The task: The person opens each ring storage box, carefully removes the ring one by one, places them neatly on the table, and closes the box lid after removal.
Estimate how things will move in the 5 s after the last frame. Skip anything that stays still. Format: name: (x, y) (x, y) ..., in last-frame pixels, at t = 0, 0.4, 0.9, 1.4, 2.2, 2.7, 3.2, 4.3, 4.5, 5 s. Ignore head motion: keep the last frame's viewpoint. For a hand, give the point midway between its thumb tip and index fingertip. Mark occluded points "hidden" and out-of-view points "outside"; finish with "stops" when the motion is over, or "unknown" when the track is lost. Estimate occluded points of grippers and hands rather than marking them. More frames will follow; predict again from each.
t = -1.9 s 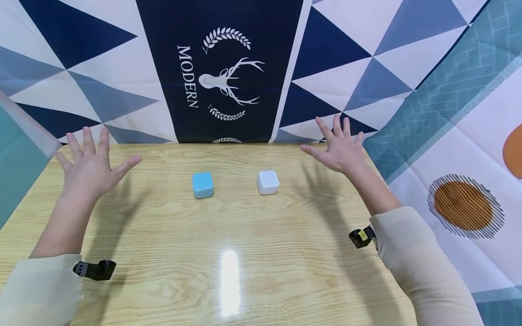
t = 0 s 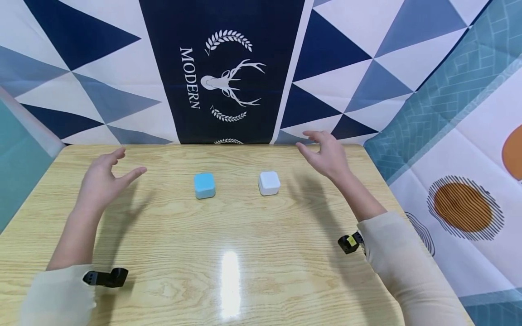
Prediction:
right hand: (309, 139) (303, 143) (296, 147) (286, 153) (274, 159) (271, 161) (262, 166) (245, 172) (243, 173) (233, 177)

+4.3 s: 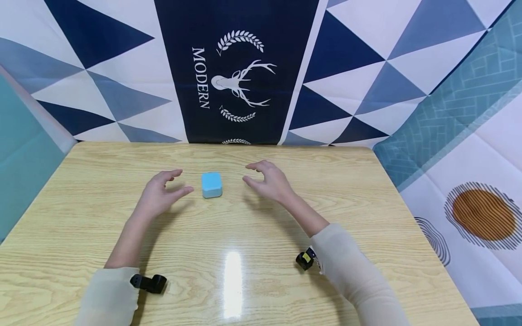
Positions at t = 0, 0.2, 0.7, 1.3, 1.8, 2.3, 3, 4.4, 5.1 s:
left hand: (194, 179) (197, 180) (203, 182) (210, 185) (212, 185) (215, 185) (217, 184) (221, 186) (221, 187)
right hand: (253, 173) (251, 173) (241, 177) (233, 181) (228, 183) (225, 184) (222, 184) stops

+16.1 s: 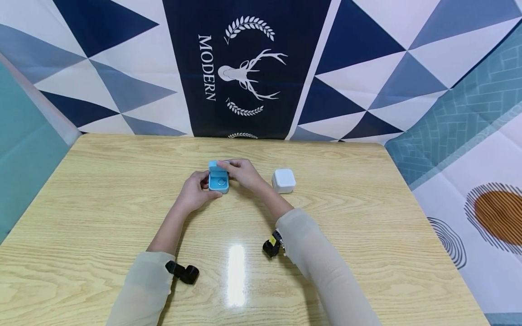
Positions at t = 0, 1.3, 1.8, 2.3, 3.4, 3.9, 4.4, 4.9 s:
right hand: (226, 163) (228, 161) (236, 159) (240, 162) (233, 181) (228, 184) stops

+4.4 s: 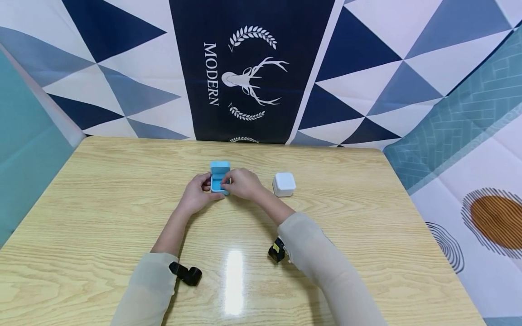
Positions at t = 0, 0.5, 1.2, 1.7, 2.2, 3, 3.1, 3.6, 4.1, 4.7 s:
right hand: (230, 187) (230, 187) (230, 185) (231, 185) (232, 187) (232, 190) (232, 190) (232, 194) (231, 196) (232, 198)

